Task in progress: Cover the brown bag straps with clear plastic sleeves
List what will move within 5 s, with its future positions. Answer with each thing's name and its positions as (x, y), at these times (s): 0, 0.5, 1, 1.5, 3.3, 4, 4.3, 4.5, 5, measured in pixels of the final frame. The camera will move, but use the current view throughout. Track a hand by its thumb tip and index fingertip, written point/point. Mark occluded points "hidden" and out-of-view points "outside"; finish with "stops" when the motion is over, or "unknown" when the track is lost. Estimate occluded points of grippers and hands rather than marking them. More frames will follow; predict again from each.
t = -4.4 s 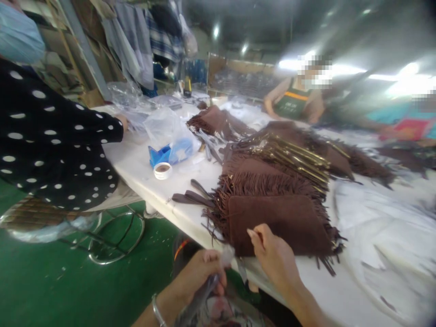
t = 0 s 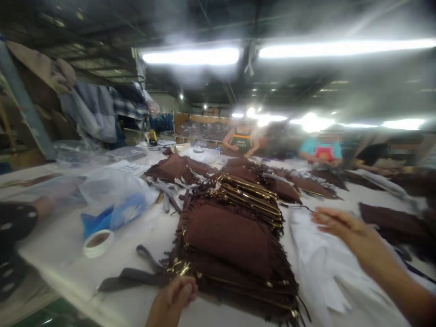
left hand: (192, 280)/(195, 281) (189, 285)/(195, 265) (199, 252)/(186, 233) (195, 275)/(192, 284) (189, 296)/(193, 311) (177, 237)/(181, 234) (178, 249)/(185, 247) (175, 255)/(182, 253) (208, 231)/(225, 241)
right hand: (298, 225)/(292, 222) (227, 251)/(214, 241) (235, 255)/(226, 247) (256, 264)/(240, 252) unknown

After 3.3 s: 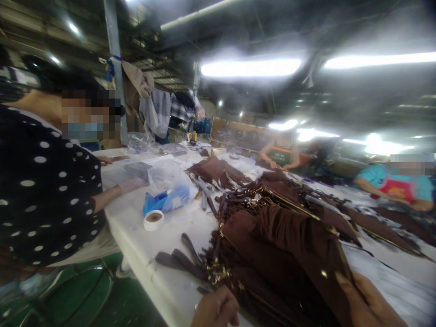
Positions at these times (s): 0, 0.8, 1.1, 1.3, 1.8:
left hand: (237, 300)/(238, 317) (221, 237)/(224, 236) (227, 249)/(232, 250) (221, 254)/(226, 254) (261, 242)/(277, 259)

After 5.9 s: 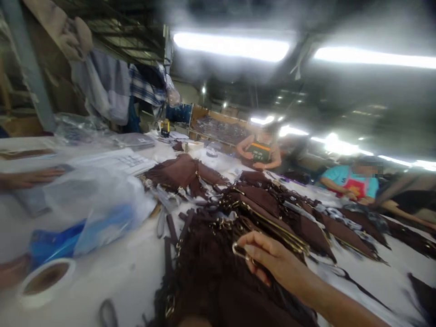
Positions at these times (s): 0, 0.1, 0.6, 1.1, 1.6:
brown wrist strap with gold clasp: (262, 271) outside outside outside outside
right hand: (246, 242)/(240, 245) (237, 279)/(233, 274) outside outside outside

